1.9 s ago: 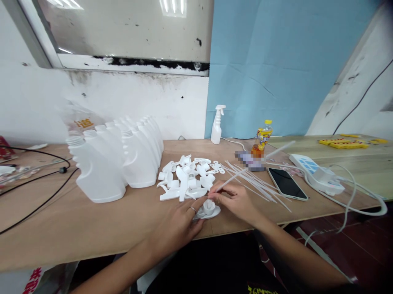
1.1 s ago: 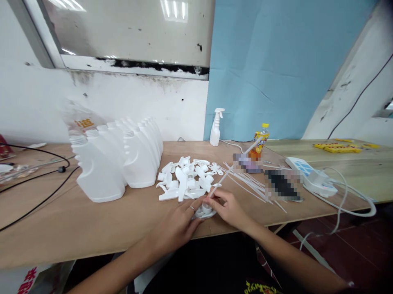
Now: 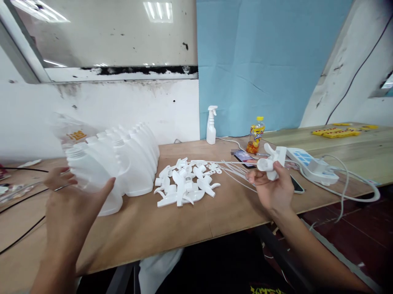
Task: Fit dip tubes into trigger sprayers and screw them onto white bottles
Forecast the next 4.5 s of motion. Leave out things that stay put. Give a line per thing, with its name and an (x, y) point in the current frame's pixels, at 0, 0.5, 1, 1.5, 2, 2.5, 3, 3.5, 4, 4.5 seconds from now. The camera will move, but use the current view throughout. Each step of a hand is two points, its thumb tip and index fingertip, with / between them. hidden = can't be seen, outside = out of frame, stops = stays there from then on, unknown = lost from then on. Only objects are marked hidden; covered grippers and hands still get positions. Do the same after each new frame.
white trigger sprayer: (272, 162) (268, 162) (242, 174) (221, 195) (221, 196) (219, 198) (220, 202) (217, 207) (221, 200) (226, 159)
translucent dip tube: (236, 163) (229, 165) (219, 185) hidden hidden hidden hidden hidden hidden hidden
white plastic bottle: (93, 181) (144, 189) (160, 206) (168, 209) (167, 209) (167, 209) (162, 214) (160, 215) (165, 210) (191, 197)
left hand: (117, 181)/(84, 164) (155, 195)/(156, 178) (176, 212)/(190, 194) (185, 218)/(200, 200) (187, 219)/(200, 200) (187, 218)/(200, 200) (196, 219)/(203, 197) (200, 214)/(203, 197) (199, 219)/(204, 192) (187, 221)/(193, 207)
right hand: (274, 160)/(263, 163) (275, 159)/(263, 165) (239, 177)/(234, 176) (215, 203)/(215, 185) (213, 204)/(215, 185) (212, 210)/(212, 189) (207, 213)/(212, 201) (207, 221)/(209, 201) (219, 211)/(217, 196) (217, 207)/(205, 194)

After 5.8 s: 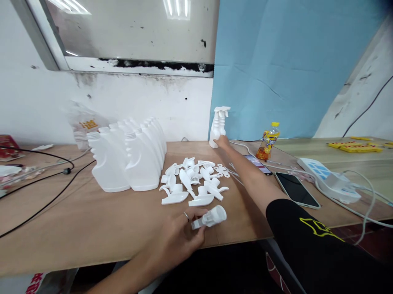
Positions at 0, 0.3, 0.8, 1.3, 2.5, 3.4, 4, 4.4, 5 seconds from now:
small white gasket ring: hidden hidden (226, 174) (229, 167) (216, 209) hidden hidden hidden hidden
translucent dip tube: hidden hidden hidden hidden hidden (246, 178) (242, 173) (226, 166) (207, 174)
left hand: (200, 226)/(208, 215) (203, 231)/(206, 224) (203, 228)/(210, 207) (206, 227)/(208, 211) (210, 226)/(220, 210) (210, 229)/(214, 211) stops

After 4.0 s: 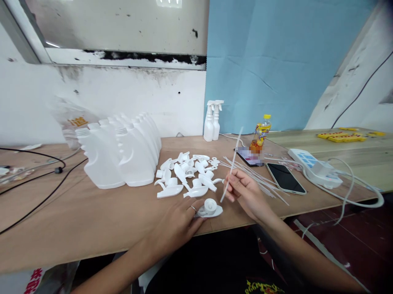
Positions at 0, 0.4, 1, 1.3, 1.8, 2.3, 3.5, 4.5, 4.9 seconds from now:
white trigger sprayer: (209, 209) (209, 209) (209, 210) (208, 210) (205, 206) (268, 166) (243, 178) (228, 187) (227, 188)
translucent dip tube: (233, 164) (218, 158) (200, 166) (203, 161) (188, 163) (218, 151) (223, 182) hidden hidden
white plastic bottle: (135, 161) (135, 161) (135, 161) (135, 161) (135, 161) (133, 157) (167, 193) (172, 198) (171, 198)
left hand: (204, 219)/(209, 203) (204, 219)/(209, 204) (203, 219)/(210, 202) (203, 218)/(211, 202) (208, 214)/(205, 198) (146, 152)/(113, 133) (185, 202)/(202, 181) (190, 208)/(207, 188) (190, 208)/(207, 188)
right hand: (229, 175)/(229, 181) (216, 187)/(215, 195) (208, 199)/(215, 204) (209, 201)/(219, 206) (216, 214)/(203, 208) (261, 174)/(269, 163) (240, 185)/(237, 171) (218, 193)/(222, 180) (217, 198)/(220, 177)

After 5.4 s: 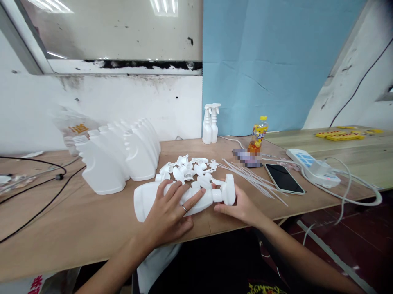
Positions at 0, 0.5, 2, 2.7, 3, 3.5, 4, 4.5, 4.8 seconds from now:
white trigger sprayer: (225, 191) (230, 194) (224, 202) (251, 161) (243, 141) (209, 110) (201, 110) stops
white plastic bottle: (171, 200) (171, 203) (163, 209) (191, 188) (203, 167) (207, 135) (199, 133) stops
white trigger sprayer: hidden hidden hidden hidden hidden (195, 195) (196, 197) (201, 203) (203, 208)
left hand: (190, 212)/(205, 191) (193, 215)/(206, 196) (201, 216)/(206, 200) (173, 210)/(182, 210) (192, 207)/(199, 195) (189, 201)/(188, 198) (192, 207)/(191, 186) (192, 212)/(201, 194) (197, 218)/(203, 202)
right hand: (214, 207)/(213, 185) (214, 206)/(211, 196) (210, 215)/(203, 201) (239, 169)/(229, 173) (212, 169)/(210, 162) (207, 144)/(210, 135) (201, 137)/(207, 129) (212, 162)/(215, 165) (224, 185)/(221, 186)

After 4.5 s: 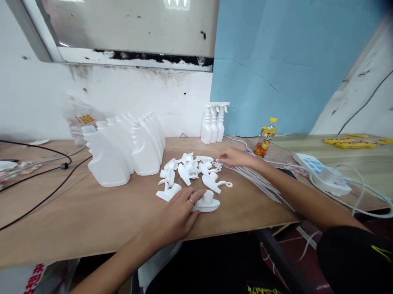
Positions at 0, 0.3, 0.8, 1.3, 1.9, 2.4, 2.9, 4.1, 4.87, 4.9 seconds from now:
small white gasket ring: (229, 185) (230, 186) (209, 199) (211, 198) hidden hidden hidden hidden hidden hidden
translucent dip tube: hidden hidden hidden hidden hidden (254, 180) (240, 153) (217, 155) (185, 183) (185, 182)
left hand: (197, 211)/(207, 193) (202, 217)/(209, 201) (206, 215)/(206, 202) (206, 215)/(213, 202) (207, 214)/(210, 208) (205, 215)/(207, 205) (206, 215)/(208, 198) (205, 216)/(209, 197) (207, 216)/(208, 201) (207, 216)/(208, 203)
right hand: (218, 161)/(220, 164) (230, 186)/(226, 187) (217, 213)/(206, 205) (212, 216)/(208, 204) (218, 210)/(212, 195) (272, 185)/(274, 190) (225, 178)/(222, 183) (210, 193)/(213, 200) (207, 198)/(215, 203) (206, 198)/(214, 203)

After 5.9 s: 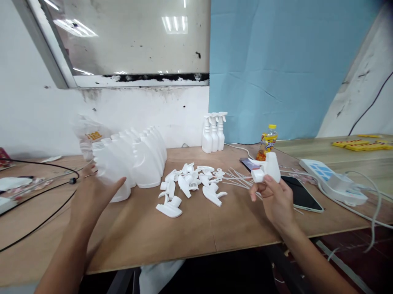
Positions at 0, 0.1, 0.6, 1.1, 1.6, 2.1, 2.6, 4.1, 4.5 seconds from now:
white trigger sprayer: (267, 169) (270, 168) (283, 165) (271, 167) (230, 193) (231, 195) (232, 196) (224, 209) (271, 160)
translucent dip tube: (230, 179) (229, 176) (221, 167) (233, 178) hidden hidden hidden hidden hidden
white plastic bottle: (113, 169) (113, 168) (144, 178) (166, 191) (177, 203) (178, 205) (178, 205) (160, 218) (200, 189)
right hand: (265, 174)/(259, 174) (267, 174)/(260, 174) (282, 171)/(274, 170) (269, 174)/(260, 173) (226, 197)/(224, 187) (223, 201)/(228, 190) (222, 202)/(226, 185) (211, 223)/(213, 211) (257, 176)/(256, 170)

